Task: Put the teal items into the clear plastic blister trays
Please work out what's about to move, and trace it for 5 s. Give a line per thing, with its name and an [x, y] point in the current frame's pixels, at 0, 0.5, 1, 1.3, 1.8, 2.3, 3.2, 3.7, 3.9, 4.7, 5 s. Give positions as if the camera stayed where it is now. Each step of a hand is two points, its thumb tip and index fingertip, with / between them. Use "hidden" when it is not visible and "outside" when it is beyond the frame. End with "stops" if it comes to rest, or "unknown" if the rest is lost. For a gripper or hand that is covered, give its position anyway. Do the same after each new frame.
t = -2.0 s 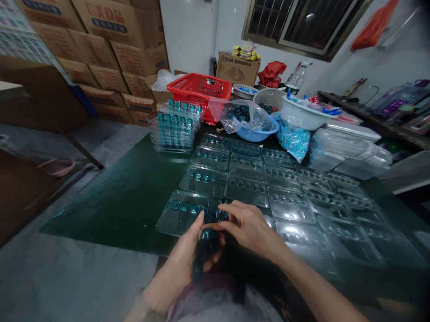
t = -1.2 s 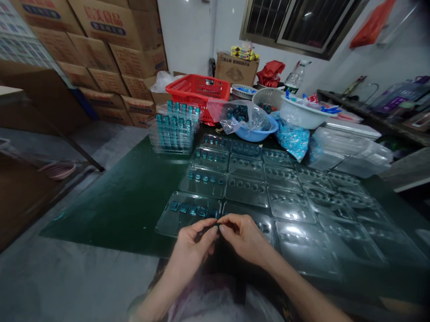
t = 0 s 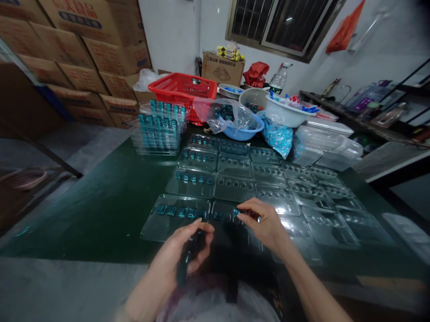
bunch of teal plastic pieces: [192, 250] [190, 245] [198, 228] [201, 227] hidden hidden [205, 242] [212, 251] [214, 247] [210, 256] [205, 234]
teal plastic piece: [236, 213] [227, 214] stops
teal plastic piece: hidden hidden hidden hidden [220, 225] [237, 224] [238, 217] hidden hidden hidden hidden
left hand: [202, 222]/[212, 229] [196, 219]/[207, 223] [196, 209]/[207, 209] [200, 209]/[208, 208] [217, 227]/[221, 227] [225, 226]/[228, 232] [205, 217]/[219, 213] [210, 218]/[229, 219] [215, 220]/[230, 220] [226, 229]/[227, 224] [221, 232]/[221, 230]
right hand: [240, 215]/[236, 211] [227, 217]/[225, 216] [203, 261]/[197, 252] [214, 245]/[209, 239] [229, 234]/[223, 224] [245, 227]/[241, 221] [238, 220]/[239, 214] [230, 237]/[218, 236] [234, 227]/[228, 233] [234, 225]/[230, 219] [229, 228]/[225, 222]

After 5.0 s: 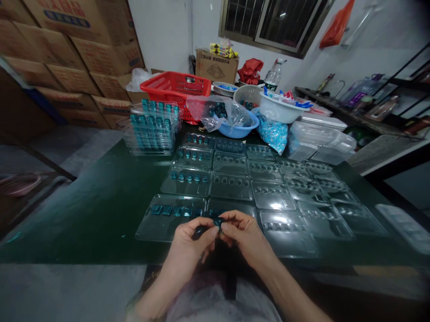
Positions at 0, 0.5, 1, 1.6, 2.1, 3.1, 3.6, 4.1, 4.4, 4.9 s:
bunch of teal plastic pieces: [200, 233] [197, 235] [197, 237] [199, 235] [198, 232] [199, 246] [187, 230] [175, 216] [187, 229] [194, 251]
teal plastic piece: [218, 222] [216, 226] [215, 233] [217, 231] [217, 226] [225, 215] [232, 188] [259, 63] hidden hidden
left hand: [215, 229]/[216, 227] [214, 231]/[215, 235] [214, 232]/[216, 242] [214, 231]/[213, 238] [211, 230]/[211, 231] [208, 225]/[211, 230] unknown
right hand: [223, 225]/[220, 219] [219, 232]/[213, 230] [220, 233]/[212, 235] [223, 230]/[220, 238] [224, 227]/[224, 234] [226, 223]/[222, 211] [232, 199]/[232, 185] [254, 77]/[255, 61] [210, 220]/[201, 215] [218, 218]/[214, 216]

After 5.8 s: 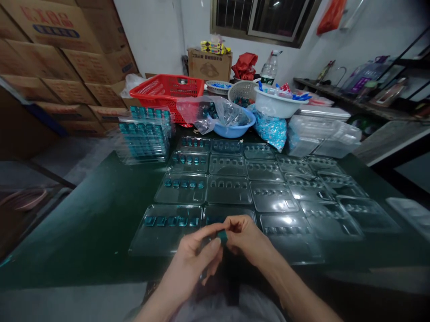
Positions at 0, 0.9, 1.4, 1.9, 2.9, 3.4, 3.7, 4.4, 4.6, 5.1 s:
bunch of teal plastic pieces: [200, 268] [218, 269] [223, 262] [207, 248] hidden hidden hidden hidden hidden [209, 252]
teal plastic piece: [222, 237] [235, 250] [244, 236] [240, 222] hidden hidden hidden hidden hidden [238, 222]
teal plastic piece: hidden hidden hidden hidden [227, 234] [229, 237] [231, 234] [234, 243] [238, 250] [256, 222]
left hand: [218, 238]/[223, 225] [232, 245]/[230, 246] [234, 237]/[238, 236] [213, 226]/[223, 227] [222, 238]/[227, 233] [225, 243]/[229, 242] [228, 242]/[232, 240] [232, 239]/[234, 247] [237, 246]/[239, 252] [217, 228]/[226, 231]
right hand: [219, 234]/[224, 239] [245, 257]/[238, 250] [254, 243]/[249, 238] [245, 221]/[240, 221] [232, 233]/[226, 235] [236, 242]/[228, 238] [237, 239]/[229, 236] [242, 255]/[234, 240] [245, 260]/[237, 246] [258, 224]/[253, 216]

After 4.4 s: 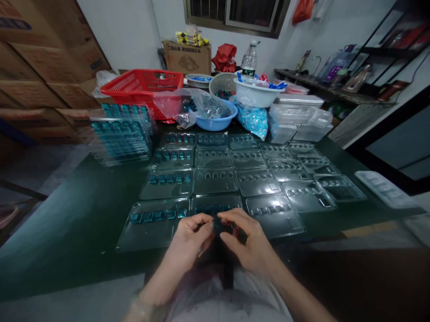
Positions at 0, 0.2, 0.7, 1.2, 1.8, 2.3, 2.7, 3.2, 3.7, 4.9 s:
bunch of teal plastic pieces: hidden hidden [195, 237] [191, 233] [192, 230] [194, 227] [187, 228] [190, 224] [187, 242] [175, 230]
teal plastic piece: [218, 225] [222, 231] [240, 206] [234, 207] [229, 208] [230, 208] hidden hidden hidden hidden
teal plastic piece: hidden hidden hidden hidden hidden hidden hidden hidden [201, 215] [190, 207]
left hand: [216, 223]/[219, 230] [221, 228]/[223, 233] [201, 214]/[211, 217] [194, 213]/[203, 214] [196, 209]/[204, 211] [192, 208]/[202, 208] [186, 207]/[200, 205] [193, 210]/[198, 205] [196, 217]/[199, 217] [184, 202]/[192, 210]
right hand: [226, 235]/[218, 222] [228, 238]/[220, 227] [242, 207]/[237, 201] [237, 209]/[234, 205] [235, 207]/[227, 207] [231, 211]/[226, 205] [199, 234]/[196, 232] [202, 223]/[199, 226] [209, 214]/[208, 223] [195, 211]/[192, 209]

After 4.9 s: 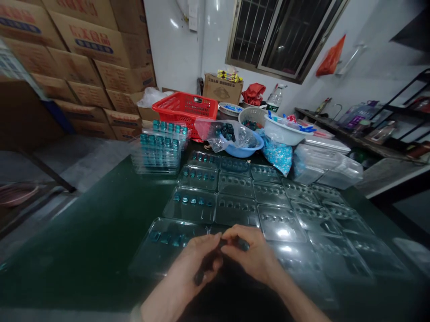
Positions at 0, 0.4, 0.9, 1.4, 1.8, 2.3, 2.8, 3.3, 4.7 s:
bunch of teal plastic pieces: [206, 266] [187, 245] [186, 236] [193, 245] [201, 264] [206, 269] [206, 271] [206, 274] [201, 255]
teal plastic piece: [222, 241] [224, 200] stops
teal plastic piece: hidden hidden hidden hidden [216, 228] [225, 237] [230, 246] [237, 244] [231, 200]
left hand: [218, 233]/[223, 244] [196, 219]/[204, 223] [187, 215]/[197, 215] [196, 221]/[199, 225] [210, 231]/[214, 235] [219, 236]/[222, 232] [226, 243]/[222, 236] [221, 242]/[221, 251] [211, 235]/[215, 235]
right hand: [226, 246]/[223, 243] [226, 201]/[224, 199] [224, 203]/[220, 206] [209, 241]/[203, 243] [224, 234]/[220, 231] [230, 235]/[224, 235] [231, 249]/[227, 252] [234, 246]/[235, 252] [233, 201]/[230, 202]

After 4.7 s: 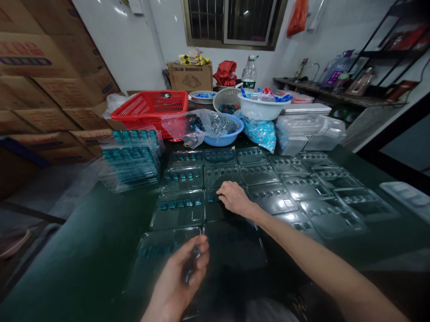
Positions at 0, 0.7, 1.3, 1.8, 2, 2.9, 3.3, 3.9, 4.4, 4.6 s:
bunch of teal plastic pieces: [191, 265] [189, 266] [179, 253] [184, 260] [190, 265] hidden hidden [207, 263] [202, 250] [200, 243]
teal plastic piece: hidden hidden hidden hidden [197, 252] [208, 254] [213, 254] [219, 245] [227, 197] [226, 197]
left hand: [199, 240]/[204, 239] [198, 238]/[204, 228] [174, 233]/[188, 224] [185, 233]/[198, 229] [191, 241]/[196, 238] [206, 247]/[208, 253] [210, 247]/[212, 254] [213, 237]/[213, 237] [201, 238]/[205, 232] [195, 232]/[203, 225]
right hand: [220, 196]/[219, 197] [209, 200]/[212, 199] [205, 211]/[198, 200] [191, 271]/[186, 268] [203, 257]/[195, 251] [214, 253]/[213, 249] [217, 253]/[225, 256] [227, 242]/[222, 236] [228, 197]/[226, 196] [229, 198]/[225, 195]

